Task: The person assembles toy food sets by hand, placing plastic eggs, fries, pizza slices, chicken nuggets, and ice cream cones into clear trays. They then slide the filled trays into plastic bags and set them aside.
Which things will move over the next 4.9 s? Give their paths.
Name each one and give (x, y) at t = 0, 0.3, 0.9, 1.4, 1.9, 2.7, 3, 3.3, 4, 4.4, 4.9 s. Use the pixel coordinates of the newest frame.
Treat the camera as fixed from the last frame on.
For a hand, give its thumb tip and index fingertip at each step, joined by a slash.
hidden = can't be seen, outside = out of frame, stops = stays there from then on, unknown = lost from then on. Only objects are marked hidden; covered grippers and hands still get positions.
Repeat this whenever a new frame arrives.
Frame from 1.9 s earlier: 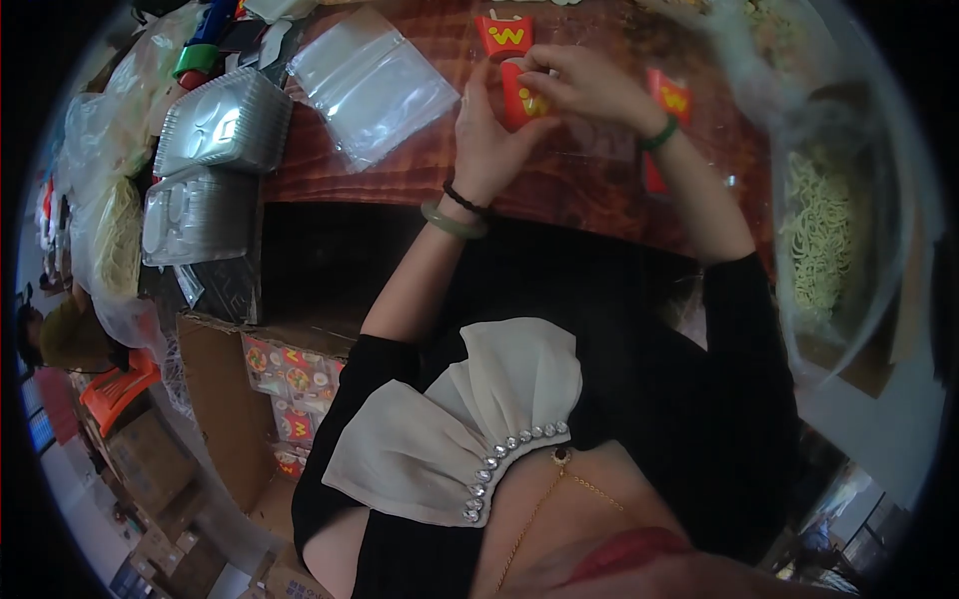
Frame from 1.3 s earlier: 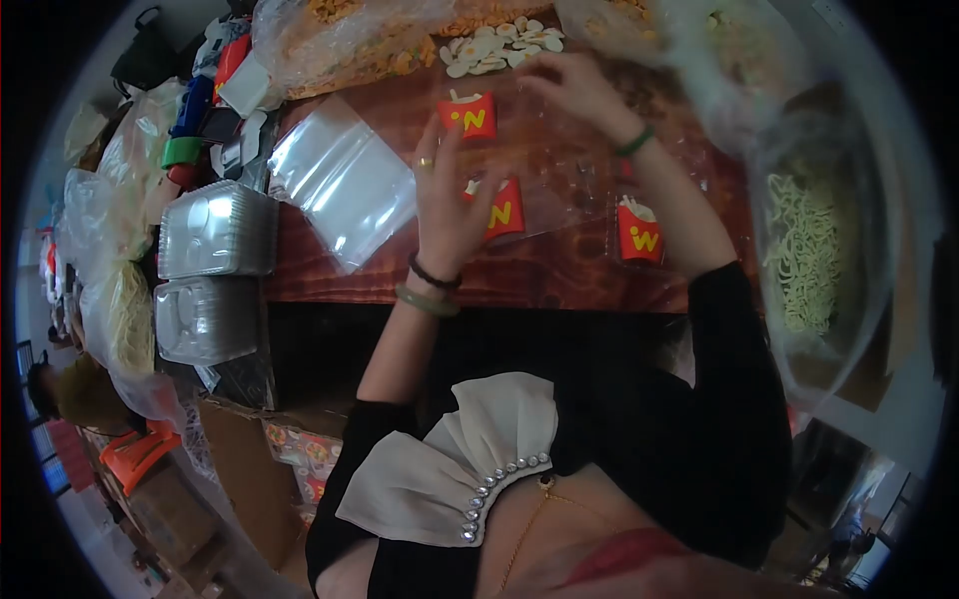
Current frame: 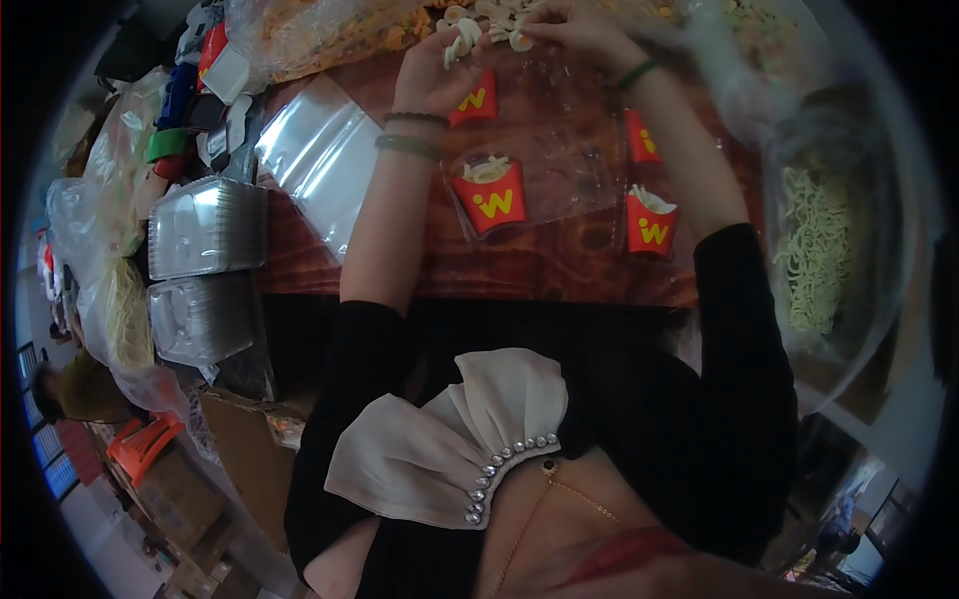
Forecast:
handful of toy eggs: (460, 39) (461, 85) (482, 126) (535, 228) (578, 207) (670, 201) (668, 234) (675, 242) (672, 265) (670, 257) (523, 3)
toy egg slice: (520, 40) (510, 71) stops
toy egg slice: hidden hidden hidden hidden (598, 179) (687, 123) stops
toy egg slice: hidden hidden hidden hidden hidden (682, 192) (708, 205) (717, 217) (696, 203) stops
left hand: (446, 30)/(472, 19) (453, 71)/(470, 66) (474, 107)/(494, 99) (536, 216)/(549, 201) (580, 194)/(590, 176) (677, 184)/(688, 177) (683, 212)/(693, 209) (689, 220)/(698, 215) (677, 262)/(682, 258) (674, 248)/(689, 243) (536, 6)/outside
right hand: (528, 46)/(524, 34) (516, 56)/(512, 42) (532, 42)/(526, 29) (557, 165)/(548, 157) (613, 186)/(607, 172) (690, 184)/(683, 178) (721, 199)/(715, 194) (724, 225)/(724, 213) (699, 216)/(698, 205) (701, 200)/(701, 189) (633, 102)/(629, 84)

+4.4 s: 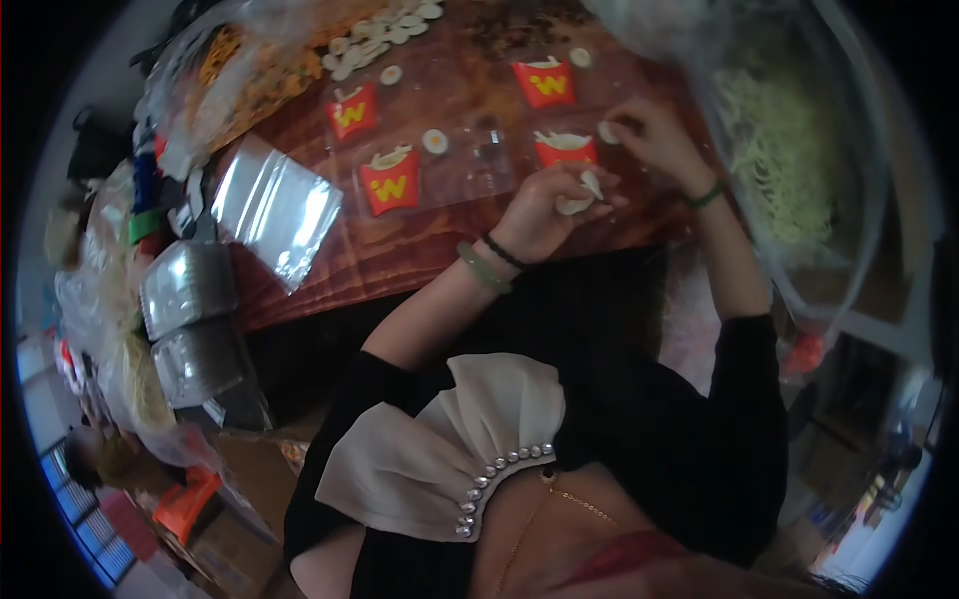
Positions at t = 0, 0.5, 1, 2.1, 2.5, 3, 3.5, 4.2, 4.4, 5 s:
handful of toy eggs: (580, 192) (377, 16) hidden hidden hidden hidden hidden hidden hidden hidden
handful of toy pizza slices: hidden hidden (231, 48) (209, 54) (246, 70) (317, 110) (326, 131) (335, 139) (331, 144) (330, 147)
left hand: (578, 181)/(600, 171) (389, 13)/(380, 5) (241, 55)/(235, 55) (188, 57)/(199, 36) (227, 70)/(241, 47) (296, 99)/(313, 80) (308, 119)/(319, 108) (312, 124)/(328, 103) stops
right hand: (613, 127)/(610, 117) (489, 57)/(481, 42) (308, 50)/(301, 23) (274, 34)/(294, 19) (237, 73)/(248, 63) (340, 116)/(343, 107) (401, 92)/(406, 80) (357, 119)/(356, 110) (380, 103)/(381, 95) (392, 104)/(400, 97)

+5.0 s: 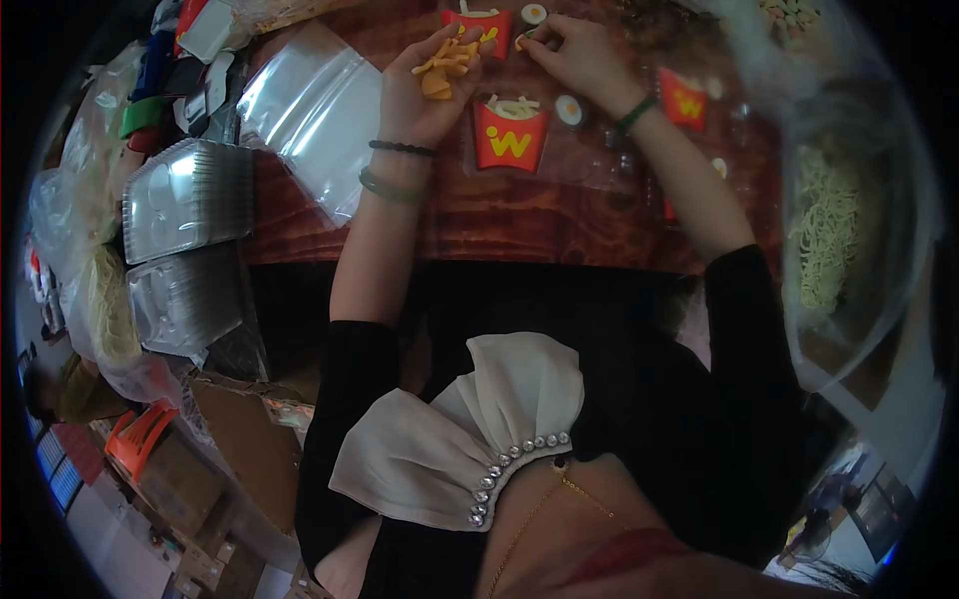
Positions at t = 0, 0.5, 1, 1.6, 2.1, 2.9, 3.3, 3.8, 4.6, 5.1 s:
handful of toy pizza slices: (447, 67) (457, 74) (458, 82) (443, 61) (447, 68) (444, 72) (459, 71) (470, 77) (490, 79) (502, 86)
left hand: (433, 39)/(458, 25) (447, 48)/(473, 19) (449, 49)/(473, 30) (407, 37)/(443, 29) (419, 46)/(456, 29) (429, 47)/(453, 33) (439, 45)/(473, 27) (461, 46)/(488, 36) (489, 39)/(520, 29) (523, 54)/(521, 30)
right hand: (526, 48)/(534, 43) (522, 44)/(522, 32) (537, 49)/(532, 39) (519, 50)/(521, 39) (529, 59)/(524, 49) (536, 51)/(534, 44) (501, 66)/(495, 54) (543, 47)/(540, 38) (538, 62)/(530, 50) (550, 61)/(543, 51)

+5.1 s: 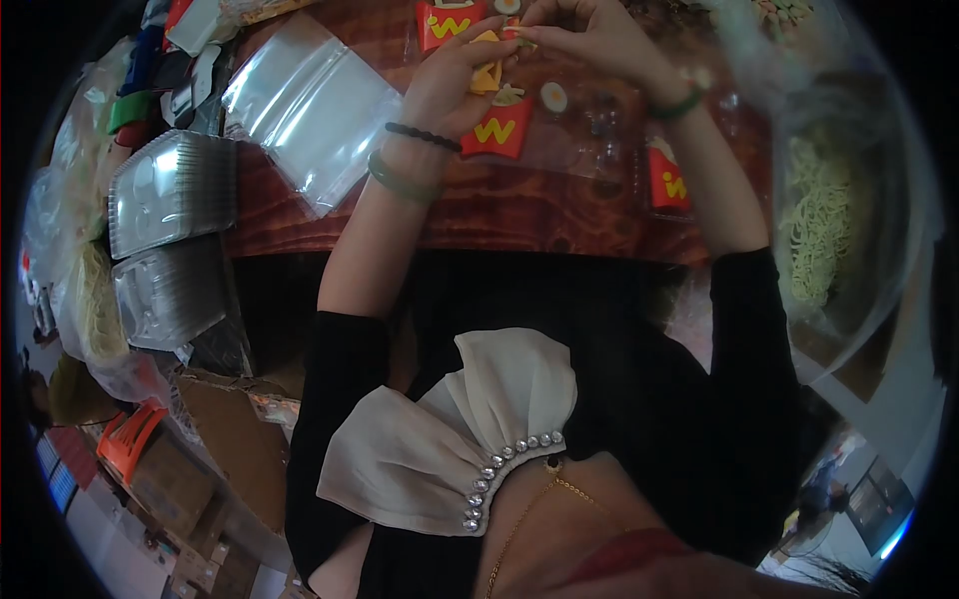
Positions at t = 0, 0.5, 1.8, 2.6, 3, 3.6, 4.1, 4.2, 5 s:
handful of toy pizza slices: (485, 72) (455, 106) (517, 187) (529, 201) (526, 196) (522, 204) (526, 199) (527, 199) (537, 198)
left hand: (507, 39)/(505, 17) (457, 73)/(461, 50) (502, 155)/(532, 138) (525, 161)/(551, 151) (513, 159)/(545, 143) (515, 159)/(546, 148) (507, 156)/(553, 145) (509, 157)/(552, 145) (528, 149)/(564, 145)
right hand: (535, 48)/(528, 39) (529, 40)/(531, 29) (568, 128)/(569, 114) (560, 126)/(558, 113) (561, 131)/(559, 116) (575, 151)/(567, 138) (578, 142)/(568, 128) (575, 147)/(567, 131) (581, 130)/(571, 118)

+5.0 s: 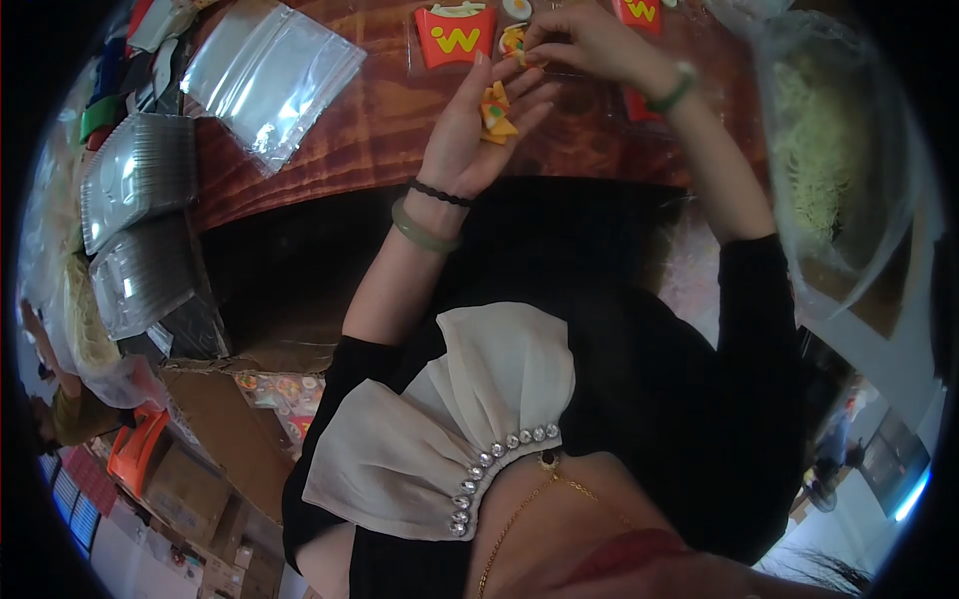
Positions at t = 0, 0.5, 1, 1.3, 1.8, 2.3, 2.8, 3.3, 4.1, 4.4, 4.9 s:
handful of toy pizza slices: (496, 115) (504, 122) (509, 118) (511, 112) (515, 109) (516, 112) (524, 106) (610, 56) (634, 38) (633, 33) (665, 28)
left hand: (476, 61)/(520, 60) (496, 61)/(537, 55) (505, 65)/(531, 63) (488, 61)/(537, 60) (521, 59)/(547, 46) (524, 68)/(540, 60) (535, 61)/(547, 50) (627, 18)/(640, 25) (652, 7)/(664, 18) (647, 2)/(663, 15) (668, 8)/(682, 15)
right hand: (539, 47)/(527, 38) (548, 77)/(531, 60) (556, 49)/(542, 35) (539, 45)/(527, 32) (568, 61)/(553, 48) (536, 36)/(525, 26) (550, 47)/(539, 34) (680, 31)/(676, 21) (680, 30)/(675, 22) (672, 25)/(672, 18) unknown

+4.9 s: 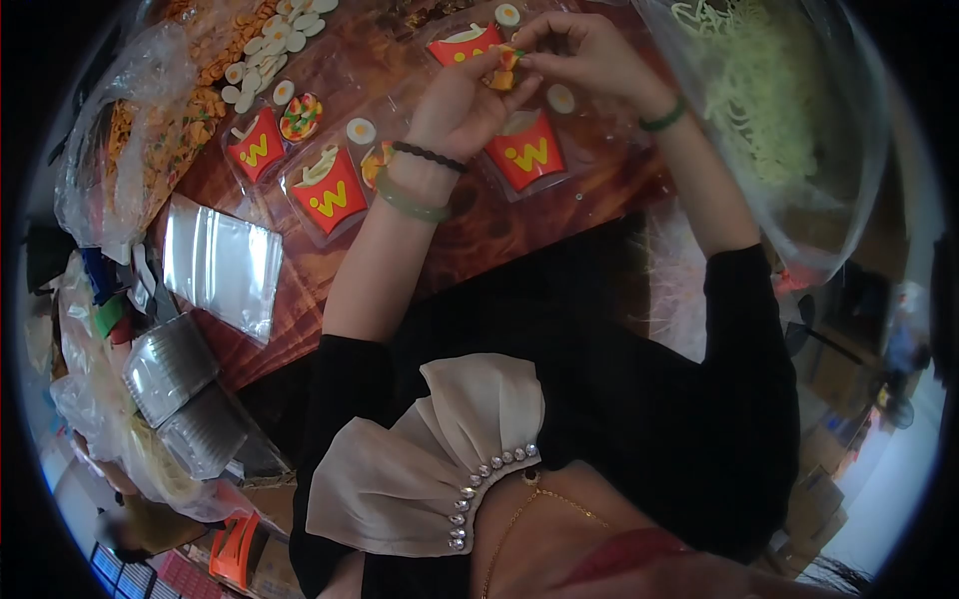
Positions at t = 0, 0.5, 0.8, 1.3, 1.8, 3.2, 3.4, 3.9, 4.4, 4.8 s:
handful of toy pizza slices: (502, 72) (482, 70) (499, 64) (528, 49) (531, 40) hidden hidden hidden hidden hidden
left hand: (490, 50)/(515, 42) (476, 44)/(497, 40) (490, 50)/(502, 31) (516, 45)/(529, 35) (519, 35)/(523, 27) (492, 34)/(501, 23) (442, 35)/(454, 20) (174, 131)/(175, 102) (104, 147)/(96, 139) (142, 98)/(131, 102)

